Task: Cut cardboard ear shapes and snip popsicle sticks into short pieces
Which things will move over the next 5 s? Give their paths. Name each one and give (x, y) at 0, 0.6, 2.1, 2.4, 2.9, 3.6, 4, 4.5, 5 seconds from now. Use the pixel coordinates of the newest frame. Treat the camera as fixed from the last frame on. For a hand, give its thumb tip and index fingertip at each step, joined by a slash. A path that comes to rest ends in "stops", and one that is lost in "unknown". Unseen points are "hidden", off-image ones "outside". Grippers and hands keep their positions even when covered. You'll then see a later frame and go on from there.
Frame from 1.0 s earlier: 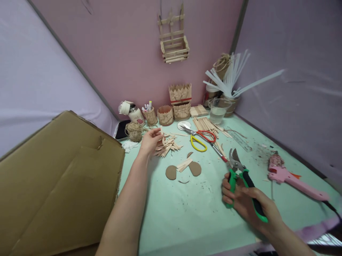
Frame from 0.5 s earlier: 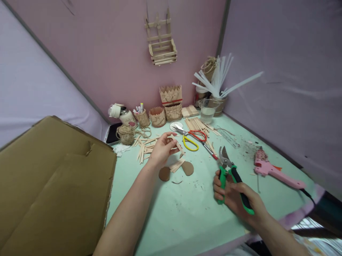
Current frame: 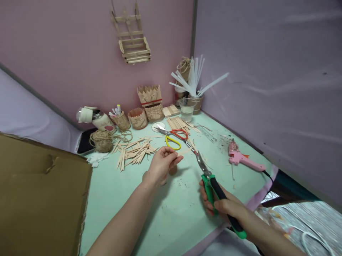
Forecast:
green and black pruning shears: (210, 184) (213, 186) (228, 215) (240, 227) (222, 178) (212, 171) stops
small wooden popsicle stick: (178, 156) (190, 162) (203, 186) (212, 196) (167, 160) (161, 162) hidden hidden hidden
left hand: (180, 151)/(173, 151) (189, 161)/(183, 159) (208, 188)/(207, 195) (218, 199)/(215, 205) (169, 158)/(171, 161) (158, 160)/(162, 160) (134, 151)/(136, 150) (125, 149)/(131, 144) (128, 151)/(132, 150)
right hand: (212, 202)/(201, 185) (213, 205)/(204, 188) (241, 247)/(232, 235) outside/(238, 242) (224, 196)/(212, 178) (212, 182)/(203, 170) (213, 181)/(205, 170) (212, 180)/(205, 169) (211, 179)/(204, 169)

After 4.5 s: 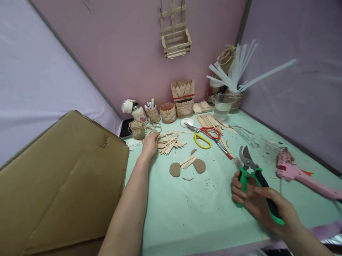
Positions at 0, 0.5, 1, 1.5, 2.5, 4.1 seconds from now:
small wooden popsicle stick: hidden hidden (157, 131) (154, 127) (157, 140) (229, 175)
left hand: (156, 139)/(160, 135) (158, 141)/(161, 140) (163, 130)/(160, 135) (158, 128)/(156, 130) (158, 143)/(160, 141) (234, 176)/(232, 182)

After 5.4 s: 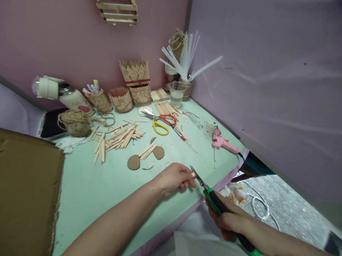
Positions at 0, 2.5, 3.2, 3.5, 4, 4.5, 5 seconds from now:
green and black pruning shears: (214, 200) (210, 191) (214, 200) (216, 191) (200, 156) stops
small wooden popsicle stick: (193, 175) (191, 165) (195, 176) (190, 167) (148, 143) (148, 146) hidden
left hand: (201, 175)/(195, 181) (191, 165)/(191, 168) (200, 174)/(197, 181) (193, 166)/(192, 172) (145, 143)/(149, 141) (147, 151)/(149, 146) (146, 146)/(147, 149)
right hand: (218, 220)/(214, 214) (215, 213)/(211, 205) (219, 220)/(212, 211) (219, 208)/(213, 199) (196, 166)/(193, 156) stops

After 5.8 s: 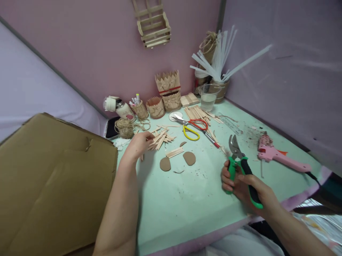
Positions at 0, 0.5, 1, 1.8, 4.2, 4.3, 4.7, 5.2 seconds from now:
green and black pruning shears: (239, 166) (238, 165) (237, 165) (239, 166) (274, 234) (274, 234) outside (298, 255)
small wooden popsicle stick: hidden hidden (158, 135) (186, 148) (238, 193) (238, 194) (246, 208) (250, 199)
left hand: (152, 141)/(155, 139) (155, 138)/(157, 137) (159, 137)/(161, 135) (190, 140)/(194, 143) (244, 199)/(242, 203) (244, 199)/(242, 204) (253, 215)/(249, 219) (258, 197)/(252, 202)
right hand: (234, 176)/(228, 164) (235, 175)/(228, 166) (235, 174)/(228, 165) (236, 174)/(228, 165) outside/(279, 255) outside/(279, 255) outside outside

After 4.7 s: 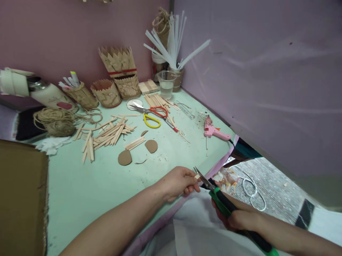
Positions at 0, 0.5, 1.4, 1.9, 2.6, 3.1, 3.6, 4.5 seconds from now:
green and black pruning shears: (221, 200) (225, 197) (210, 179) (208, 183) (218, 199) (235, 212) (199, 150) (191, 147)
small wooden popsicle stick: (197, 177) (198, 170) (188, 158) (188, 162) (195, 174) (203, 181) (163, 141) (133, 142)
left hand: (201, 181)/(198, 185) (203, 166)/(199, 171) (185, 161)/(186, 159) (193, 161)/(192, 168) (197, 175)/(198, 180) (208, 182)/(207, 187) (161, 143)/(165, 142) (123, 138)/(128, 136)
right hand: (230, 223)/(219, 210) (234, 221)/(222, 209) (214, 197)/(210, 193) (215, 204)/(211, 199) (226, 223)/(214, 209) (244, 235)/(236, 225) (197, 166)/(189, 151) (191, 156)/(183, 147)

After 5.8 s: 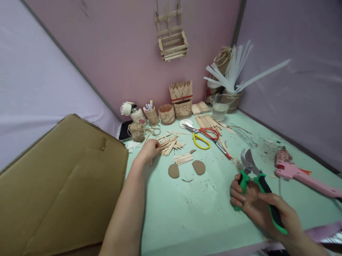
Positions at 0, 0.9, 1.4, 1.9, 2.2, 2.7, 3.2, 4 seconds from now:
green and black pruning shears: (254, 182) (250, 180) (252, 186) (274, 225) (292, 245) (287, 251) (286, 251) outside
small wooden popsicle stick: hidden (192, 141) (199, 158) (229, 179) (238, 192) (244, 200) (245, 204) (268, 240)
right hand: (255, 192)/(241, 179) (254, 191)/(236, 178) (255, 201)/(238, 185) outside/(264, 230) outside/(275, 245) outside outside outside

